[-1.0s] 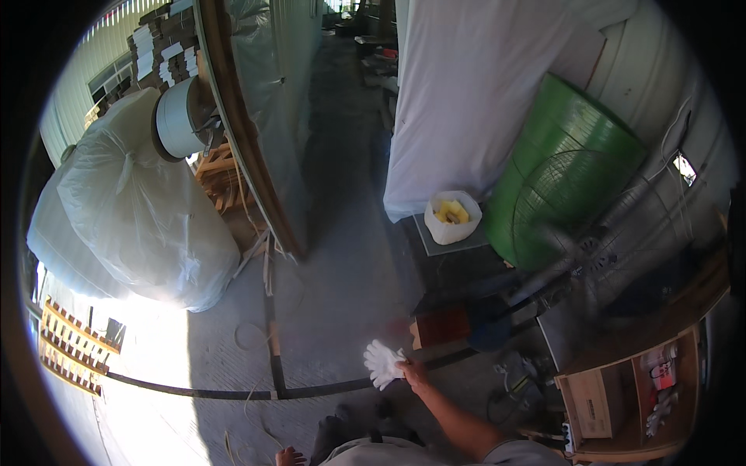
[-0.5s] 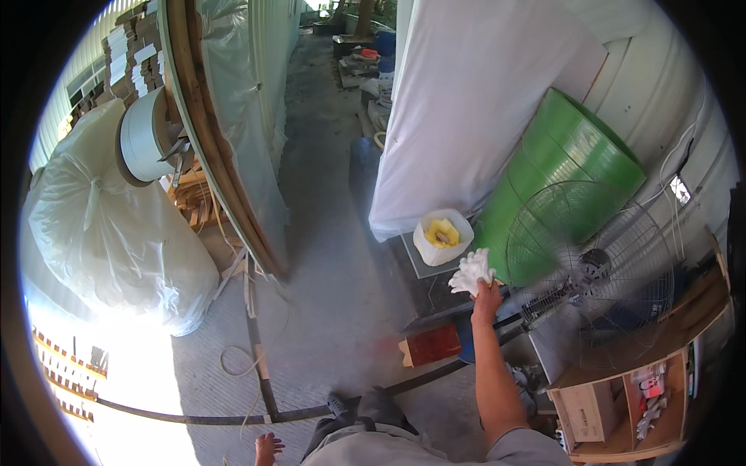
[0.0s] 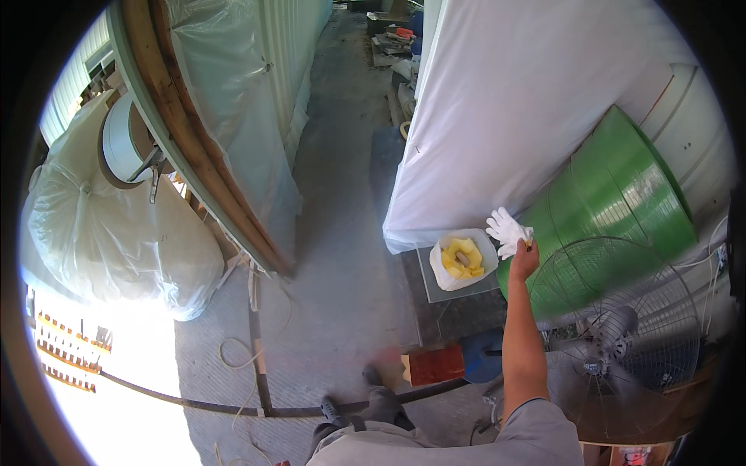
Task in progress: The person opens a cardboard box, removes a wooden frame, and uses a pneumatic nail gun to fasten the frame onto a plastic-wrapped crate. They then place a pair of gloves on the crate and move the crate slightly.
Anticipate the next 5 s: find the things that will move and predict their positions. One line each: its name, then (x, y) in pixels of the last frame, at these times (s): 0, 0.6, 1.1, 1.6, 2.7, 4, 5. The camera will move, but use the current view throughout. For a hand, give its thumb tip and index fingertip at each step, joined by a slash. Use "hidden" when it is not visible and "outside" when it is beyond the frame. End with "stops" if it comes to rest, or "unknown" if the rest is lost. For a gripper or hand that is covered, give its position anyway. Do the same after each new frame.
white work gloves: (508, 232) (463, 264) hidden hidden hidden hidden hidden
left hand: (284, 458)/(282, 456) (308, 456)/(312, 457) outside outside outside outside outside
right hand: (518, 240)/(526, 237) (406, 355)/(407, 353) (383, 359)/(384, 360) (326, 400)/(328, 400) outside outside unknown

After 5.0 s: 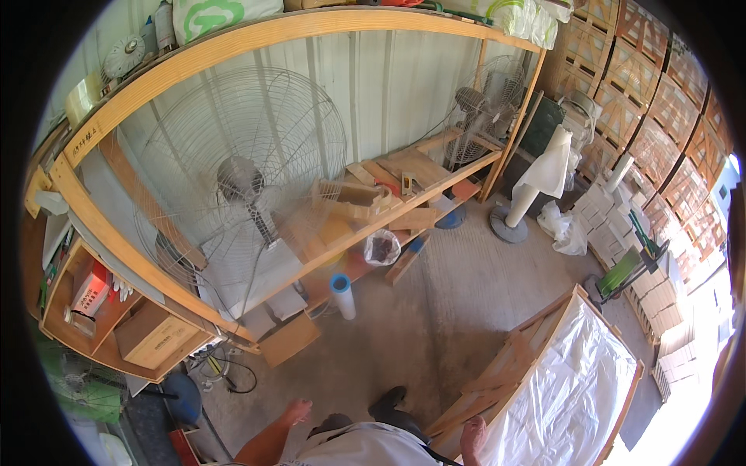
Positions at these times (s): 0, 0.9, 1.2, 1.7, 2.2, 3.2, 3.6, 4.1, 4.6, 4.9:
small white card: hidden hidden hidden hidden hidden (477, 315) (490, 389) outside outside outside
left hand: (311, 401)/(311, 405) (357, 215)/(358, 219) (368, 215)/(361, 218) (357, 228)/(353, 231) (397, 212)/(390, 210) (475, 315)/(473, 314) (489, 390)/(484, 391) outside outside outside
right hand: (471, 423)/(475, 418) (460, 360)/(458, 365) (463, 352)/(460, 358) (460, 362)/(457, 367) (431, 364)/(426, 372) (360, 441)/(356, 438) (311, 410)/(309, 406) outside outside outside

